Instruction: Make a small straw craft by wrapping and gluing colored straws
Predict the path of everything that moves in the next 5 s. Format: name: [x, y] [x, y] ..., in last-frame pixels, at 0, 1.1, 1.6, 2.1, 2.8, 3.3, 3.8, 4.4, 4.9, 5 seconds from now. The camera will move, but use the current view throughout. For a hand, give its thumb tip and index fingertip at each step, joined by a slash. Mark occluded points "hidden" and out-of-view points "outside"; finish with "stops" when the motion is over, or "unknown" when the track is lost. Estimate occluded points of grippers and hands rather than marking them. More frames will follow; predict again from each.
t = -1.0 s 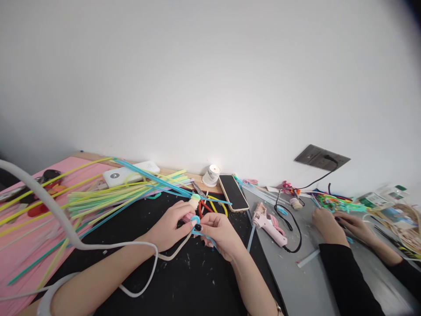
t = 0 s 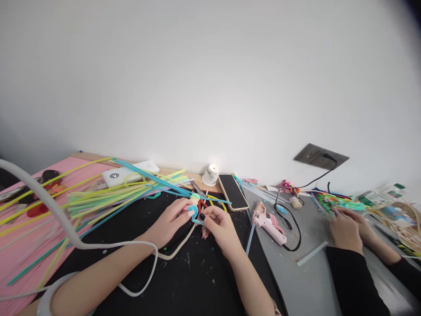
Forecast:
left hand: [192, 210]/[196, 212] [191, 212]/[200, 199] [190, 211]/[200, 200] [191, 212]/[200, 201] [190, 212]/[197, 210] [191, 214]/[190, 217] stops
right hand: [200, 215]/[201, 217] [199, 219]/[197, 198] [197, 219]/[195, 198] [197, 221]/[196, 197] [197, 221]/[196, 198] [200, 221]/[196, 197] [198, 225]/[192, 200] stops

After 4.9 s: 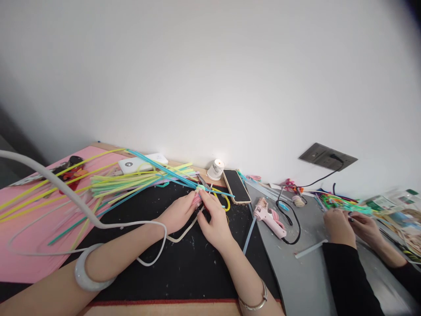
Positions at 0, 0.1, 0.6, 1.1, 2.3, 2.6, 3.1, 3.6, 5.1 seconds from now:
right hand: [202, 212]/[198, 190] [202, 212]/[197, 189] [202, 213]/[197, 190] [202, 212]/[197, 190] [202, 213]/[198, 190] [201, 213]/[198, 190] [202, 214]/[198, 190] [209, 206]/[205, 190] [207, 210]/[199, 193]

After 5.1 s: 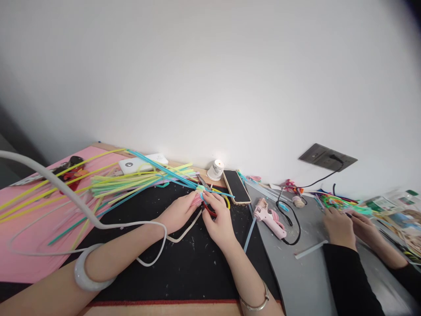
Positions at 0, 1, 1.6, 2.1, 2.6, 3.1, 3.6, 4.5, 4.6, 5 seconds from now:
left hand: [199, 201]/[201, 204] [200, 195]/[202, 184] [200, 202]/[203, 190] [200, 201]/[203, 188] [200, 200]/[203, 196] [199, 197]/[202, 199] stops
right hand: [207, 210]/[199, 193] [219, 201]/[215, 204] [219, 202]/[213, 195] [209, 209]/[201, 194] [207, 209]/[202, 191] [207, 209]/[201, 191] [206, 211]/[201, 191] [202, 214]/[197, 194] [203, 213]/[199, 193] [202, 214]/[199, 191]

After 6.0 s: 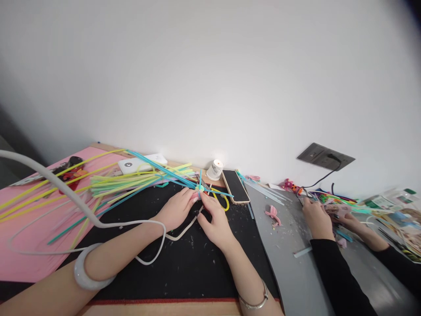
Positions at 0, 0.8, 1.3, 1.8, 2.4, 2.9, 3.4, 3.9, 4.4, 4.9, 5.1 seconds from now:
right hand: [200, 214]/[196, 193] [230, 187]/[241, 174] [228, 187]/[227, 176] [205, 206]/[198, 187] [204, 208]/[197, 187] stops

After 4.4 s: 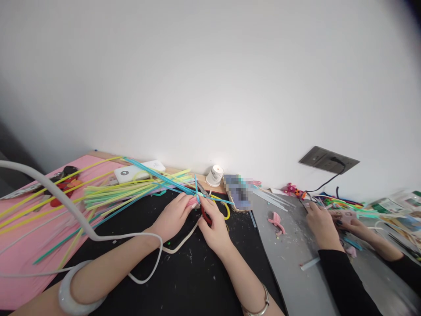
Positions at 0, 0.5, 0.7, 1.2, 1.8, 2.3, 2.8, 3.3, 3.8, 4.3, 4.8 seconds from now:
pink and blue coiled straw craft: [195, 201] [194, 201] [194, 201] [194, 201] [194, 202] [205, 219] [202, 213] [199, 209] [195, 204] [194, 200] [194, 198]
left hand: [194, 203]/[198, 204] [193, 203]/[197, 205] [193, 203]/[197, 205] [193, 203]/[197, 205] [194, 203]/[199, 204] [199, 221]/[210, 210] [201, 217]/[206, 208] [199, 212]/[204, 202] [195, 208]/[200, 203] [194, 202]/[197, 196] [194, 201]/[196, 194]
right hand: [202, 218]/[197, 194] [201, 220]/[195, 197] [201, 219]/[195, 196] [200, 220]/[194, 197] [202, 217]/[196, 197] [213, 202]/[210, 200] [213, 205]/[207, 210] [212, 209]/[207, 208] [209, 209]/[202, 210] stops

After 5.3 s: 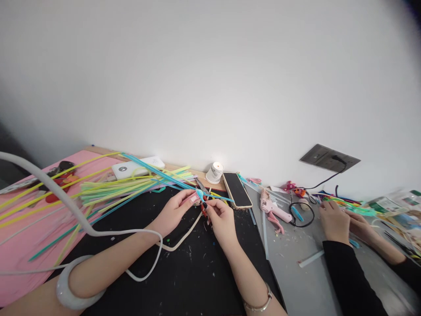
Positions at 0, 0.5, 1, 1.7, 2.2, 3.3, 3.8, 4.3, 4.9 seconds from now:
pink and blue coiled straw craft: [195, 197] [197, 197] [198, 199] [198, 199] [201, 201] [194, 206] [192, 210] [191, 209] [192, 201]
left hand: [198, 196]/[200, 194] [199, 197]/[203, 199] [199, 198]/[200, 204] [198, 198]/[203, 200] [198, 203]/[204, 196] [190, 194]/[200, 200] [194, 209]/[197, 206] [195, 207]/[194, 206] [197, 207]/[196, 199]
right hand: [206, 204]/[204, 206] [205, 204]/[205, 207] [206, 203]/[208, 206] [207, 205]/[208, 203] [209, 207]/[211, 201] [203, 213]/[197, 205] [198, 218]/[194, 206] [198, 217]/[192, 208] [204, 211]/[200, 208]

